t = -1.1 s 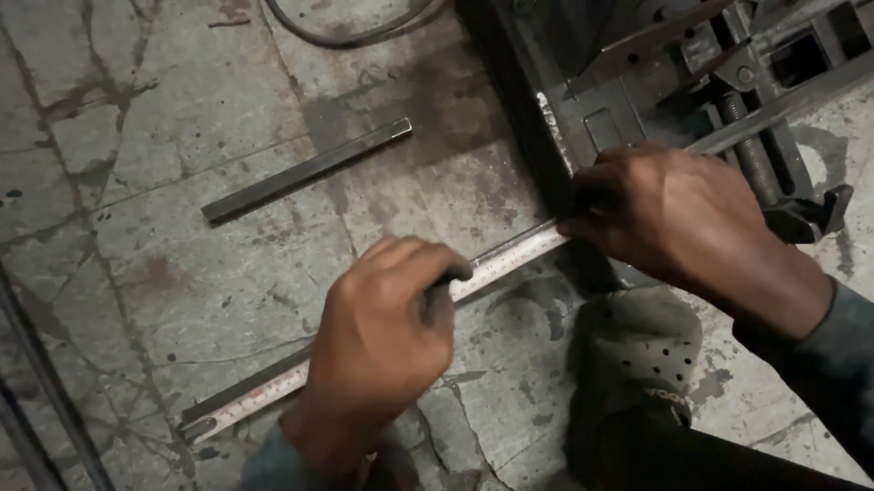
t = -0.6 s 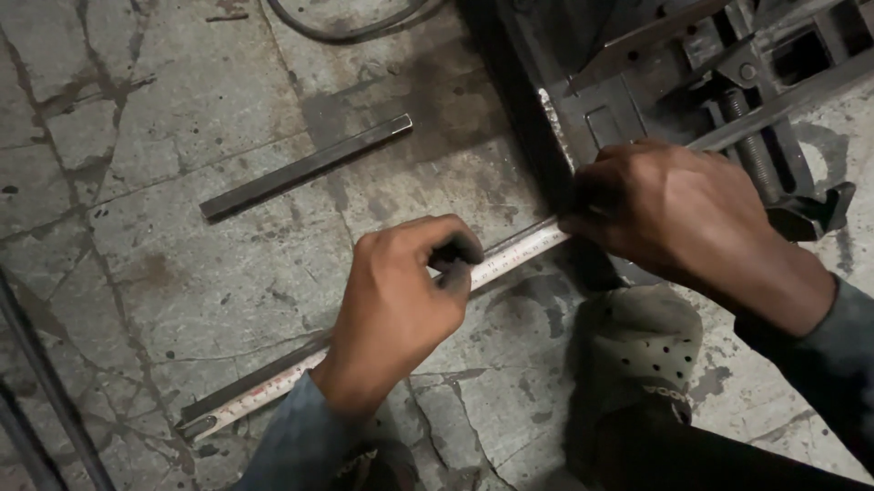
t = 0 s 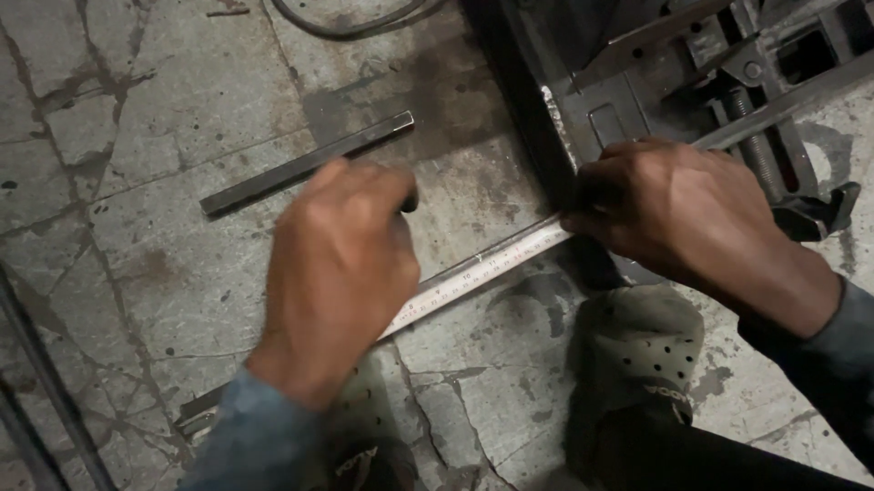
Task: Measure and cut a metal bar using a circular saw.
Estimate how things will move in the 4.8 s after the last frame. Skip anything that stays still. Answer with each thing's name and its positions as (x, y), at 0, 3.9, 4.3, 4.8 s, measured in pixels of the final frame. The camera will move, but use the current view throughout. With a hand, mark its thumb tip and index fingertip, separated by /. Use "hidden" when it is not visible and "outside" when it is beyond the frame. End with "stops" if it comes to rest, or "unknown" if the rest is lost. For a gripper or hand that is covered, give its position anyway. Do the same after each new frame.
yellow chop saw: (690, 71) hidden outside outside
square steel bar: (444, 274) outside hidden hidden
left hand: (385, 218)/(415, 206) (635, 33)/(617, 7) (664, 12)/outside outside

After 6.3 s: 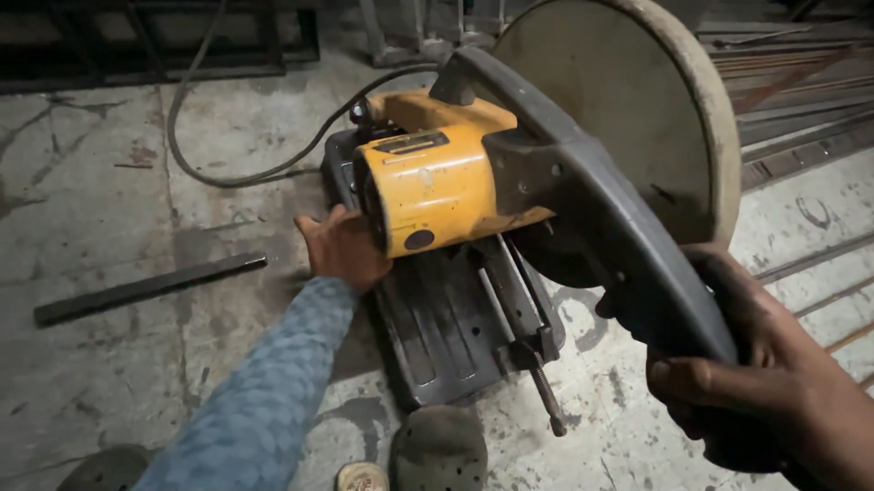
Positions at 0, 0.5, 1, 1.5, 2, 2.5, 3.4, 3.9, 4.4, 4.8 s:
yellow chop saw: (503, 184) (497, 183) (492, 189) (497, 181) (493, 184) (488, 191) (500, 195) (509, 192) (518, 181) (520, 192)
left hand: (384, 252)/(378, 236) (390, 247)/(375, 232) (388, 242)/(376, 228) (381, 247)/(375, 225) (378, 242)/(373, 226) (394, 234)/(373, 220) (385, 230)/(372, 216) (398, 239)/(368, 211) (392, 224)/(384, 202) (392, 215)/(384, 211)
right hand: (659, 377)/(668, 280) (651, 364)/(659, 263) (636, 359)/(640, 268) (658, 343)/(662, 243) (643, 348)/(665, 259) (624, 358)/(631, 273) (645, 360)/(654, 267) (632, 342)/(634, 264) (661, 333)/(668, 245) (643, 359)/(637, 268)

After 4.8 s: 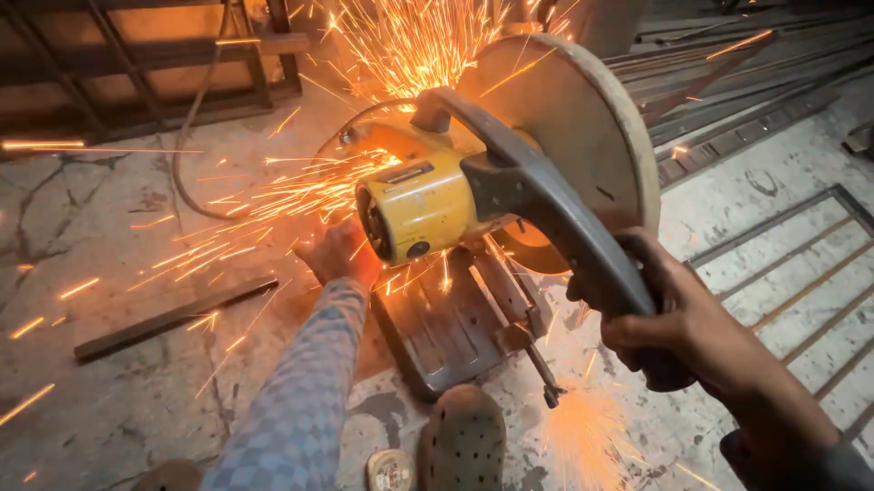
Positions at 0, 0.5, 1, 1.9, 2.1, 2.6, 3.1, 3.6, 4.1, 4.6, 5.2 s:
yellow chop saw: (475, 195) (481, 198) (491, 197) (503, 213) (497, 214) (495, 218) (501, 221) (489, 167) (486, 136) (486, 135) (475, 149)
square steel bar: hidden hidden hidden hidden hidden hidden hidden (417, 251) (417, 254) (456, 323) (568, 335)
left hand: (368, 236)/(360, 233) (375, 234)/(368, 232) (390, 246)/(377, 240) (411, 243)/(395, 231) (407, 235)/(396, 224) (401, 245)/(394, 243) (409, 244)/(392, 244) (389, 254)/(381, 238) (410, 278)/(404, 271) (475, 320)/(478, 294) (579, 303)/(541, 275)
right hand: (608, 331)/(593, 249) (606, 328)/(600, 263) (617, 335)/(607, 265) (619, 354)/(613, 278) (613, 359)/(609, 279) (612, 363)/(607, 286) (615, 368)/(612, 292) (649, 249)/(650, 144) (635, 61)/(635, 24) (637, 64)/(653, 29) (625, 39)/(652, 13)

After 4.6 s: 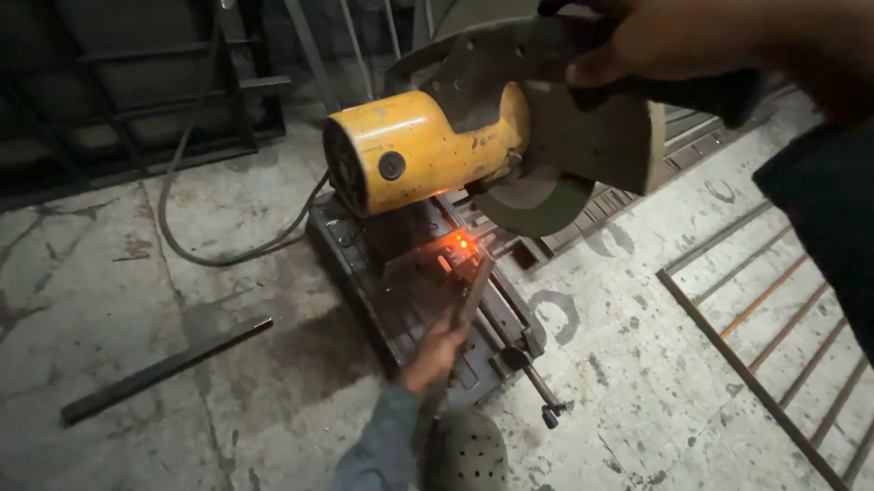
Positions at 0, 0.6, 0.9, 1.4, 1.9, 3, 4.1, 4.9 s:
yellow chop saw: (464, 153) (455, 160) (457, 166) (459, 168) (450, 165) (450, 169) (453, 168) (452, 162)
square steel bar: (453, 338) (559, 334) (559, 330) (560, 338) (549, 333) (568, 328) (557, 332) (470, 298)
left hand: (471, 333)/(471, 309) (565, 302)/(528, 281) (563, 303)/(526, 278) (560, 308)/(555, 290) (558, 307)/(518, 271) (585, 301)/(533, 273) (549, 296)/(542, 281) (485, 296)/(478, 277)
right hand: (580, 84)/(590, 57) (564, 64)/(581, 43) (560, 44)/(569, 33) (568, 59)/(576, 39) (569, 56)/(573, 42) (557, 66)/(558, 54) (582, 91)/(586, 60) (575, 83)/(591, 60)

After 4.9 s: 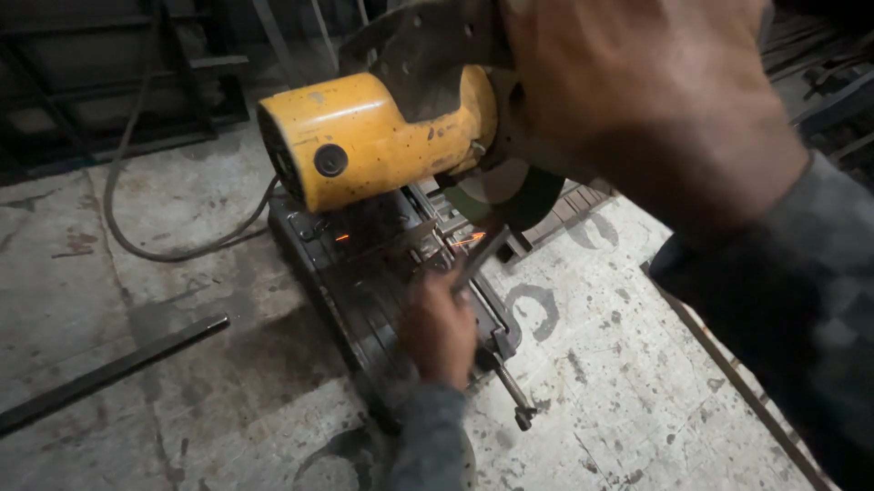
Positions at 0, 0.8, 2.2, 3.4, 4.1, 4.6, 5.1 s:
yellow chop saw: (417, 142) (405, 149) (419, 148) (423, 149) (431, 154) (429, 149) (437, 156)
square steel bar: (451, 291) (397, 288) (396, 333) (539, 338) (551, 341) (489, 308) (459, 320)
left hand: (466, 288)/(459, 269) (442, 266)/(454, 244) (434, 335)/(420, 321) (545, 307)/(511, 278) (560, 309)/(513, 269) (501, 320)/(480, 257) (482, 311)/(468, 278)
right hand: (548, 51)/(566, 25) (543, 20)/(565, 9) (543, 33)/(566, 9) (547, 0)/(571, 20) (545, 25)/(570, 22) (551, 69)/(565, 41) (553, 55)/(566, 28)

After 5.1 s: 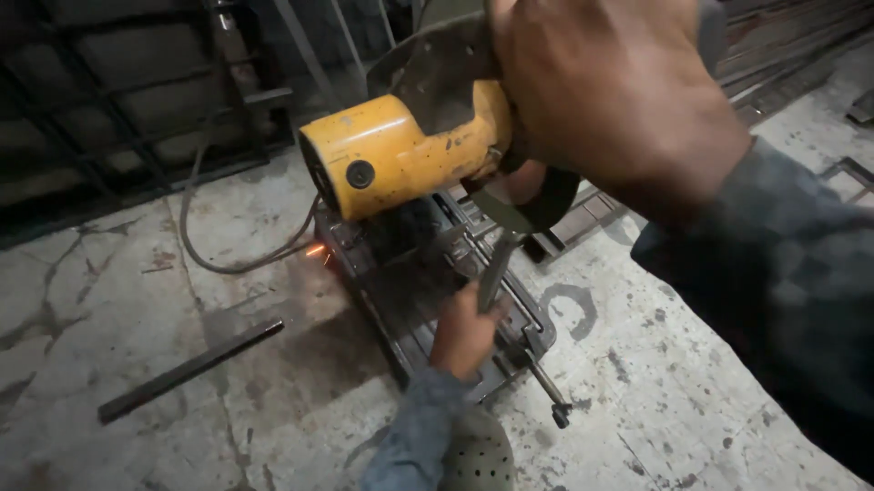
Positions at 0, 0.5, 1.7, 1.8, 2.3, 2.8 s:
yellow chop saw: (437, 153) (440, 155) (436, 155) (434, 154) (430, 153) (420, 150)
square steel bar: (478, 311) (554, 335) (531, 308) (511, 302) (422, 274) (427, 281)
left hand: (499, 303)/(486, 271) (549, 280)/(551, 290) (543, 304)/(507, 258) (516, 293)/(502, 255) (463, 248)/(466, 236) (469, 237)/(457, 233)
right hand: (537, 54)/(545, 29) (540, 63)/(558, 20) (547, 70)/(551, 37) (544, 74)/(546, 38) (522, 80)/(536, 50) (509, 32)/(526, 29)

